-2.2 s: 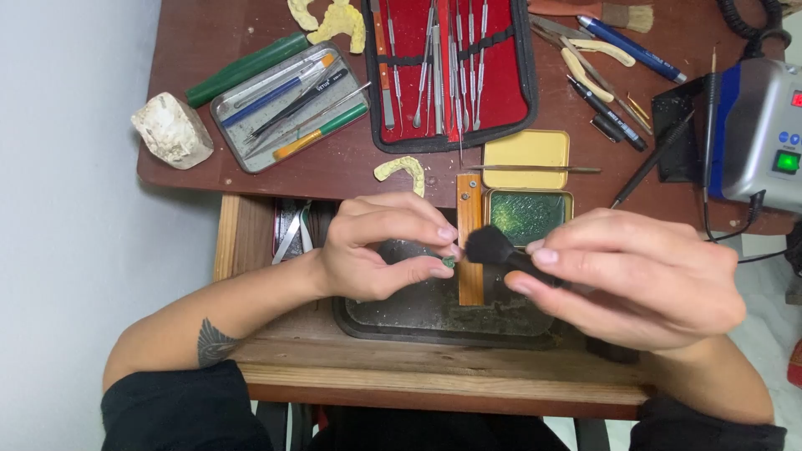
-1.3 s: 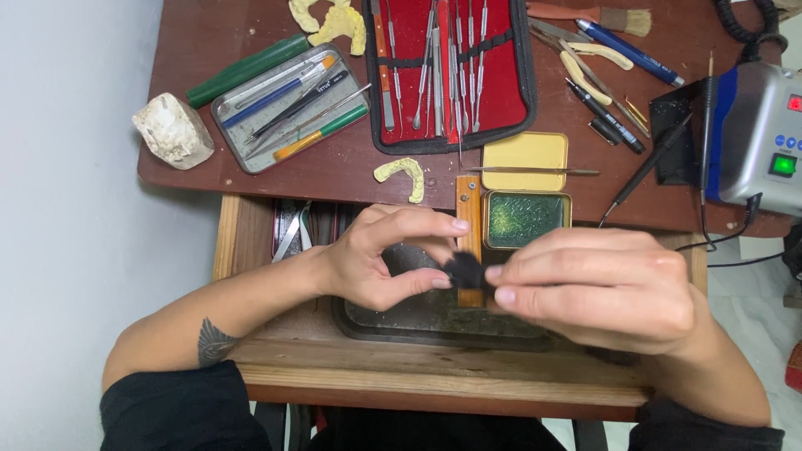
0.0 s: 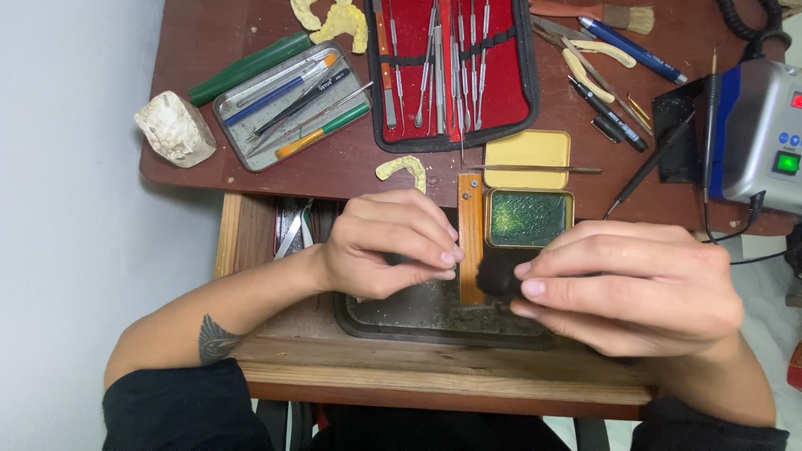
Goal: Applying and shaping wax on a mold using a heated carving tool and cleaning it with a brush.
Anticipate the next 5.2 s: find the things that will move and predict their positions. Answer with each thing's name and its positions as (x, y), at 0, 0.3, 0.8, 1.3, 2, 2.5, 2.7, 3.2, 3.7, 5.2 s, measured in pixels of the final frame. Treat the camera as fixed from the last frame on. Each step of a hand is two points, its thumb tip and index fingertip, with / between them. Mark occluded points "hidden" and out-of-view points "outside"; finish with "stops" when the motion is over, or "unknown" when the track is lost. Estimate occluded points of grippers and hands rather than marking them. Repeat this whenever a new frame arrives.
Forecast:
small black dusting brush: (505, 273) (505, 263) (474, 252) (535, 134) (532, 139) stops
small green wax tooth: (450, 268) (450, 267) (451, 270) (452, 273) (413, 178) (401, 158) (404, 176) (439, 244) (437, 234) (449, 263)
yellow dental arch mold: (406, 167) (406, 167) (406, 167) (406, 167) (414, 167) (420, 168) (427, 180) (469, 203) (452, 207) (445, 256)
left hand: (456, 277)/(452, 265) (456, 277)/(450, 246) (455, 277)/(453, 245) (460, 282)/(455, 248) (418, 188)/(413, 171) (400, 165)/(392, 144) (411, 185)/(401, 167) (447, 259)/(430, 238) (441, 250)/(427, 235) (442, 290)/(431, 266)
right hand: (510, 304)/(525, 285) (509, 299)/(540, 275) (480, 283)/(497, 263) (556, 150)/(554, 152) (445, 193)/(452, 173) (416, 175)/(426, 169) (443, 186)/(445, 174) (480, 257)/(495, 207) (458, 254)/(477, 224) (459, 278)/(475, 232)

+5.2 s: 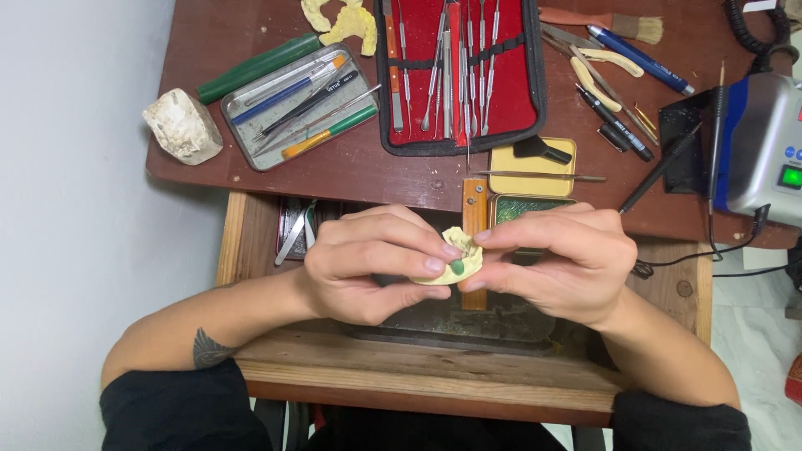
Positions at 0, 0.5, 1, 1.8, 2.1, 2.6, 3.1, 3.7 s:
yellow dental arch mold: (457, 261) (461, 281) (463, 288) (472, 263) (471, 259) (472, 264) (461, 273) (467, 254)
left hand: (449, 294)/(439, 270) (442, 288)/(437, 264) (443, 284)/(441, 263) (439, 284)/(424, 268) (440, 277)/(422, 275) (439, 268)/(449, 274) (445, 285)/(453, 284) (445, 293)/(457, 260)
right hand: (466, 282)/(483, 237) (464, 294)/(486, 261) (464, 300)/(490, 273) (484, 268)/(487, 273) (481, 266)/(482, 277) (483, 274)/(496, 294) (487, 276)/(483, 290) (494, 265)/(475, 257)

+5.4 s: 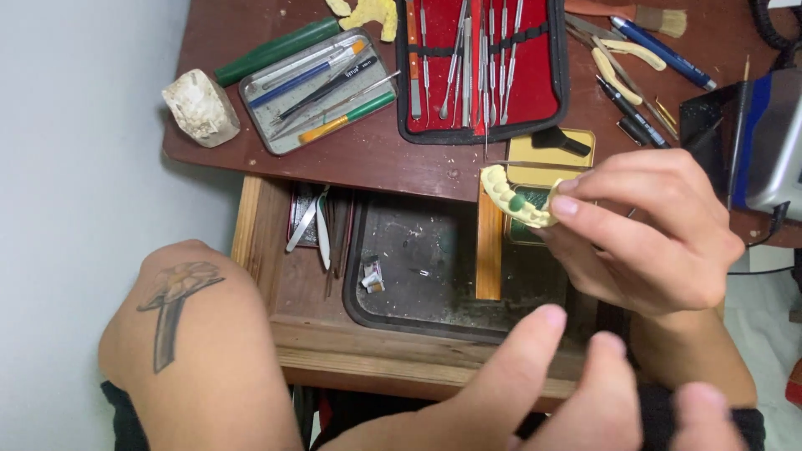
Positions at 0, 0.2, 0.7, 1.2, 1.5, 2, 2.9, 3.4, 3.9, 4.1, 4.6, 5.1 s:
small green wax tooth: (516, 203) (513, 192) (539, 192) (569, 192) (564, 178) (564, 148) (569, 142) (659, 245) (714, 238) (708, 247) (682, 234) (693, 203)
yellow dental arch mold: (514, 203) (513, 194) (592, 192) (566, 195) (560, 171) (545, 152) (550, 143) (643, 242) (695, 244) (690, 252) (668, 238) (678, 210)
black corded heated wax pen: (738, 135) (738, 135) (738, 135) (738, 135) (738, 135) (738, 135) (785, 110) outside outside outside outside outside
left hand: (586, 406)/(623, 395) (619, 358)/(617, 362) (595, 270)/(693, 151) (589, 214)/(592, 185) (578, 186)/(577, 170) (579, 169)/(580, 147) (585, 166)/(587, 138) (655, 272)/(664, 250) (711, 275)/(729, 240) (710, 285)/(735, 242) (699, 267)/(716, 222) (699, 244)/(722, 203)
right hand: (545, 209)/(560, 207) (543, 199)/(555, 197) (584, 191)/(613, 170) (577, 203)/(607, 182) (683, 118)/(719, 92) (661, 183)/(677, 181) (752, 133)/(778, 119) (798, 200)/(791, 171) (752, 237)/(758, 202) (750, 240)/(752, 208) (651, 331)/(668, 332) outside

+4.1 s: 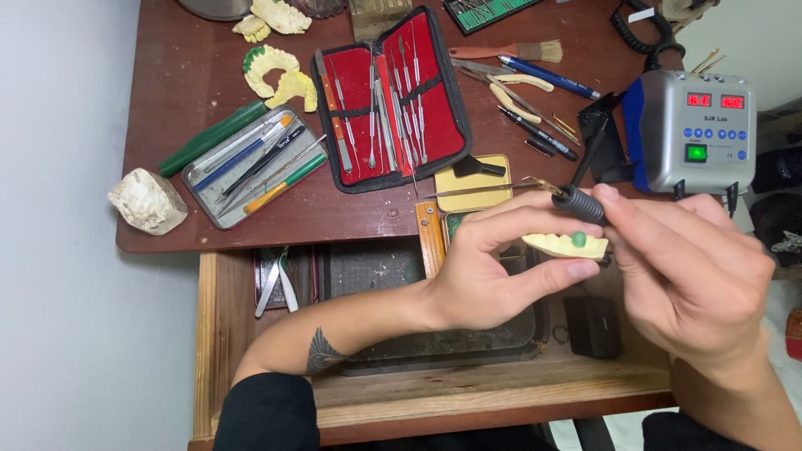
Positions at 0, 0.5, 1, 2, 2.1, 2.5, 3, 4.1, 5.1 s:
small green wax tooth: (578, 238) (548, 233) (551, 206) (413, 230) (413, 227) (424, 231) (434, 252) (444, 272) (445, 271)
yellow dental arch mold: (566, 246) (540, 239) (543, 214) (407, 232) (408, 230) (418, 234) (430, 254) (440, 272) (441, 271)
black corded heated wax pen: (586, 207) (556, 213) (600, 199) (543, 201) (545, 196) (550, 216) (561, 216) (553, 220) (553, 219)
left hand: (589, 270)/(594, 230) (569, 257)/(567, 219) (565, 238)/(570, 202) (431, 252)/(422, 218) (425, 250)/(420, 215) (434, 251)/(432, 223) (442, 266)/(446, 239) (447, 280)/(450, 268) (447, 280)/(450, 269)
right hand: (617, 224)/(608, 198) (565, 319)/(582, 316) (672, 217)/(645, 147) (540, 211)/(520, 197) (545, 213)/(518, 196) (521, 237)/(525, 215) (517, 223)/(523, 213) (510, 221)/(520, 215) (508, 220)/(521, 219)

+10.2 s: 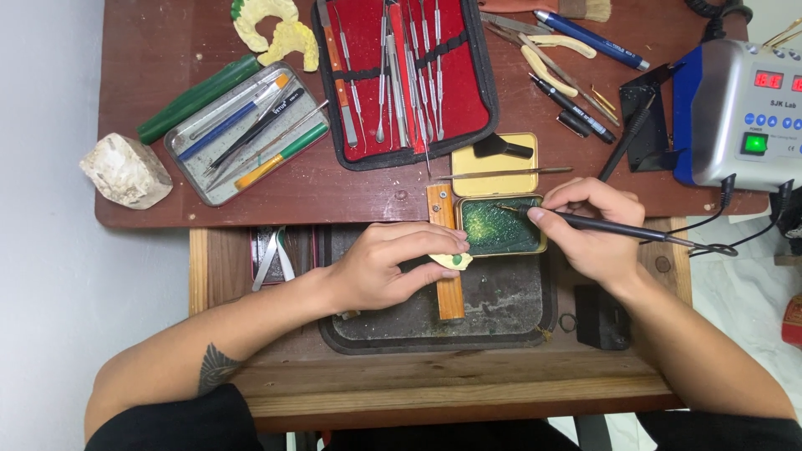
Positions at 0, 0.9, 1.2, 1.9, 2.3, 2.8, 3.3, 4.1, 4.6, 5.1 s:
small green wax tooth: (456, 258) (456, 257) (439, 237) (434, 227) (437, 230) (439, 234) (442, 237) (449, 243) stops
yellow dental arch mold: (451, 261) (451, 260) (434, 238) (431, 230) (434, 234) (436, 236) (439, 241) (446, 247) stops
black corded heated wax pen: (599, 224) (597, 224) (596, 225) (596, 224) (597, 224) (597, 224) (613, 242) (574, 240) stops
left hand: (457, 270)/(463, 256) (456, 269)/(462, 253) (446, 255)/(446, 235) (434, 245)/(443, 224) (438, 247)/(447, 227) (440, 249)/(448, 228) (441, 253)/(450, 232) (450, 261)/(458, 240) stops
right hand: (532, 208)/(547, 208) (531, 209)/(545, 207) (530, 209)/(545, 207) (531, 209)/(545, 207) (532, 209)/(545, 205) (532, 208)/(546, 206) (559, 238)/(577, 225) (518, 254)/(534, 234) stops

